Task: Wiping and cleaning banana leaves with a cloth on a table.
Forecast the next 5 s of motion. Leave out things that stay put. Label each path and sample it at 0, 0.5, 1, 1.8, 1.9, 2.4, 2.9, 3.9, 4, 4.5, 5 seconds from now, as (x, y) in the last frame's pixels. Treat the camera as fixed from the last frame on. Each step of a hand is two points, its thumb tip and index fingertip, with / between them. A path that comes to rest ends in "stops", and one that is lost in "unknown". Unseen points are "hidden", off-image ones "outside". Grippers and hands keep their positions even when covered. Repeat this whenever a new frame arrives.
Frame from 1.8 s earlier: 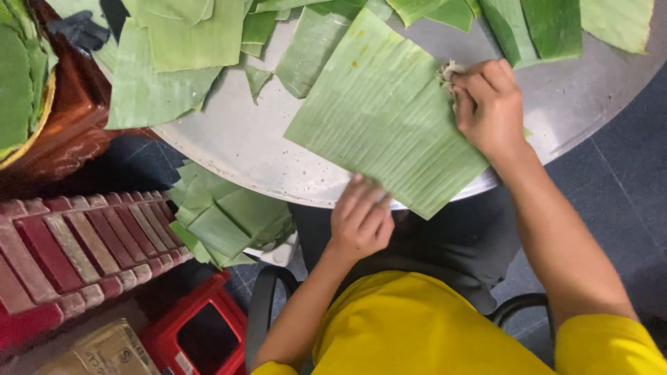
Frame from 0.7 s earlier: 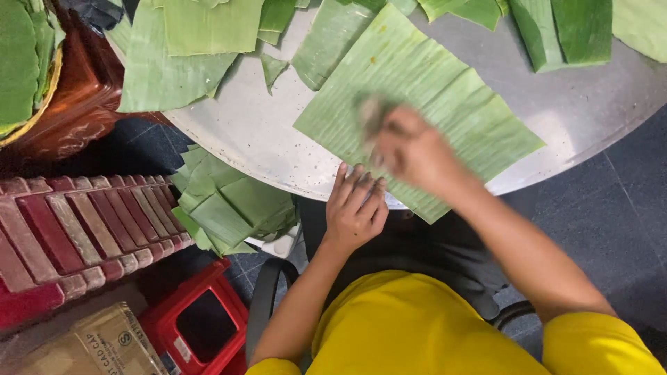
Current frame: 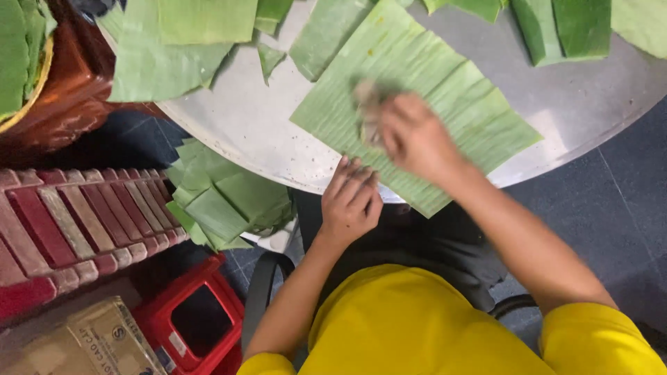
crumpled beige cloth: (368, 109) (362, 163) (371, 180) (422, 43) (372, 96) (319, 158) (351, 83) (353, 67) (375, 29) (366, 24) (333, 85)
squarish banana leaf piece: (411, 106) (402, 113) (403, 115) (423, 125) (426, 120) (415, 117) (416, 128) (423, 125) (425, 123) (431, 128) (439, 114)
left hand: (374, 184)/(379, 177) (390, 181)/(346, 141) (401, 188)/(352, 144) (396, 204)/(394, 185) (394, 203)/(393, 184) (356, 197)/(355, 184) (349, 195)/(356, 181) (339, 193)/(345, 186) stops
right hand: (383, 131)/(384, 127) (374, 168)/(370, 173) (395, 183)/(386, 189) (424, 50)/(422, 46) (388, 113)/(385, 117) (335, 163)/(326, 160) (368, 79)/(358, 91) (359, 63)/(358, 80) (390, 41)/(385, 48) (389, 22)/(382, 51) (341, 103)/(337, 97)

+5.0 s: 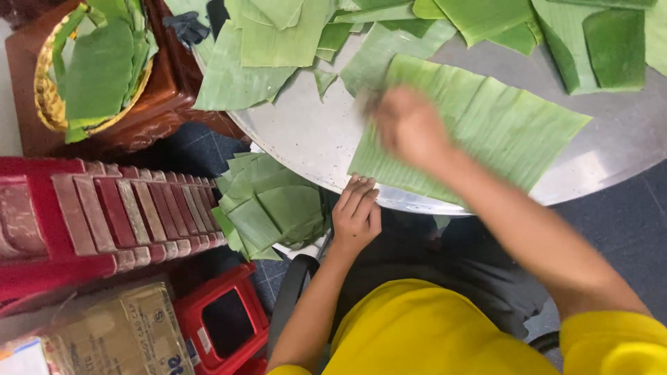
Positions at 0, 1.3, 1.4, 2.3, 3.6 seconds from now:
crumpled beige cloth: (369, 104) (609, 105) (610, 104) (393, 167) (428, 94)
squarish banana leaf piece: (464, 130) (440, 75) (436, 82) (412, 96) (416, 151)
left hand: (372, 195)/(379, 190) (344, 113)/(348, 128) (353, 116)/(343, 115) (425, 202)/(426, 206) (381, 199)/(383, 193)
right hand: (376, 120)/(373, 115) (645, 99)/(647, 93) (647, 97)/(647, 91) (401, 177)/(394, 177) (430, 117)/(428, 116)

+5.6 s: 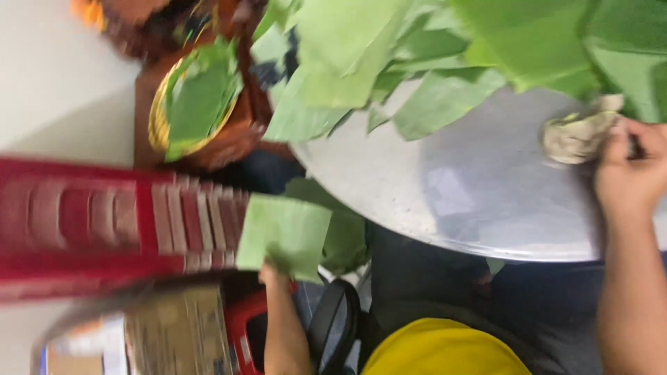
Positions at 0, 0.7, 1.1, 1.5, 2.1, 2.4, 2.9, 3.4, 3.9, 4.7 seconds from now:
crumpled beige cloth: (578, 133) (613, 177) (634, 175) (657, 172) (647, 167) (640, 169) (641, 170) (648, 180) (619, 189) (647, 187)
squarish banana leaf piece: (285, 236) (317, 245) stops
long pale banana leaf piece: hidden hidden hidden hidden hidden hidden hidden outside (473, 136) (471, 147)
bunch of pale banana leaves: hidden hidden hidden hidden outside outside outside (496, 12) (376, 119) (376, 115)
left hand: (280, 257)/(270, 264) (487, 66)/(496, 48) outside outside outside outside outside outside (389, 201)/(432, 162) (480, 226)/(484, 219)
right hand: (619, 130)/(618, 123) (642, 191)/(644, 182) (653, 188)/(657, 178) outside (658, 189)/outside (651, 193)/(661, 177) (652, 192)/(663, 178) outside (664, 198)/(661, 195) outside

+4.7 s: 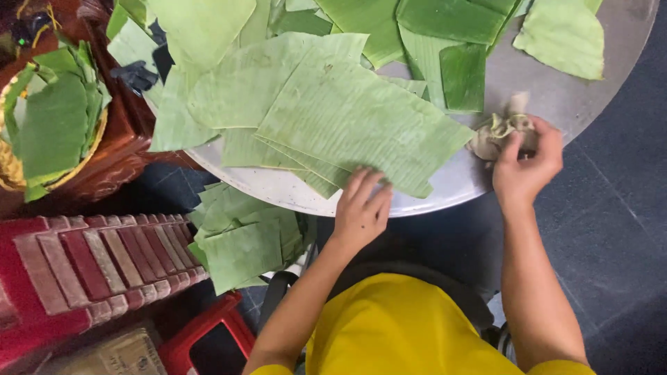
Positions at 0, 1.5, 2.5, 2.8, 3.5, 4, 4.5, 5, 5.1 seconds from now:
crumpled beige cloth: (499, 133) (486, 112) (410, 143) (445, 113) (429, 139) (387, 143) (419, 87) (385, 79) (348, 130)
long pale banana leaf piece: (365, 125) (368, 123) (409, 139) (407, 141) (411, 143) (417, 146) (413, 149) (402, 160) (407, 153)
left hand: (389, 196)/(391, 189) (410, 193)/(410, 187) (411, 215)/(409, 195) (412, 209)/(408, 189) (403, 207)/(405, 193) (403, 208)/(406, 201) (395, 203)/(400, 193) (363, 194)/(368, 182) (362, 192)/(368, 181)
right hand: (514, 136)/(514, 128) (486, 128)/(490, 113) (405, 165)/(404, 149) (436, 142)/(438, 136) (411, 186)/(402, 183) (378, 175)/(367, 168) (416, 117)/(408, 115) (389, 90)/(381, 82) (379, 91)/(373, 84)

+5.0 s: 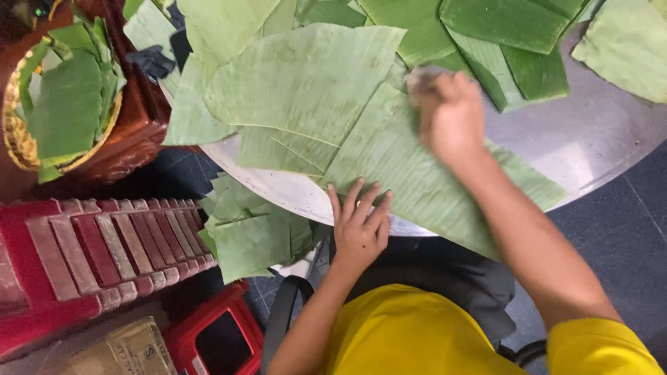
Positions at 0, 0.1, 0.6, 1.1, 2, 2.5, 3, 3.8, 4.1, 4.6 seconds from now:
crumpled beige cloth: (421, 82) (373, 134) (408, 84) (391, 93) (377, 205) (381, 197) (354, 188) (442, 119) (474, 125) (411, 185)
long pale banana leaf piece: (432, 175) (438, 168) (433, 172) (430, 172) (429, 166) (461, 171) (472, 171) stops
left hand: (386, 209)/(393, 197) (385, 207)/(393, 196) (384, 210)/(390, 196) (356, 210)/(360, 197) (341, 212)/(339, 200) (371, 226)/(381, 213) (370, 223)/(383, 213) (380, 218)/(388, 210) stops
right hand: (423, 94)/(416, 85) (412, 94)/(407, 86) (410, 106)/(406, 100) (386, 127)/(381, 120) (394, 216)/(385, 215) (397, 213)/(386, 207) (367, 183)/(359, 183) (426, 152)/(422, 148) (462, 148)/(458, 143) (419, 195)/(423, 176)

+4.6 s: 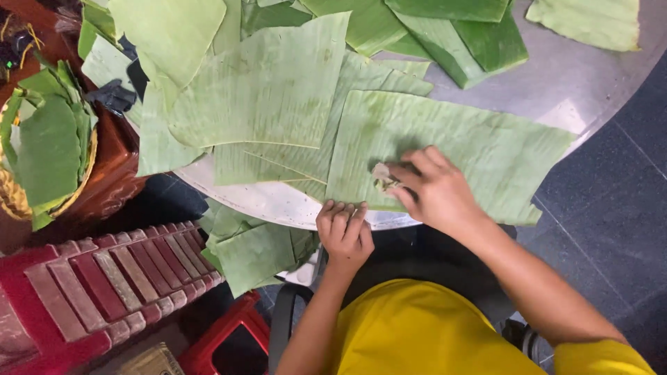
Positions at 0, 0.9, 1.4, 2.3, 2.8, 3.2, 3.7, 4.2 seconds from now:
crumpled beige cloth: (384, 177) (448, 93) (462, 115) (332, 166) (399, 152) (388, 177) (406, 122) (500, 107)
left hand: (358, 214)/(366, 206) (355, 215)/(364, 207) (352, 217)/(361, 207) (341, 220)/(356, 216) (358, 216)/(362, 207) (394, 209)/(370, 163) (403, 205)/(370, 162) (390, 201)/(372, 160)
right hand: (394, 186)/(393, 167) (422, 120)/(431, 123) (459, 134)/(461, 118) (339, 167)/(333, 162) (413, 170)/(415, 169) (402, 182)/(400, 180) (421, 120)/(423, 130) (490, 134)/(494, 134)

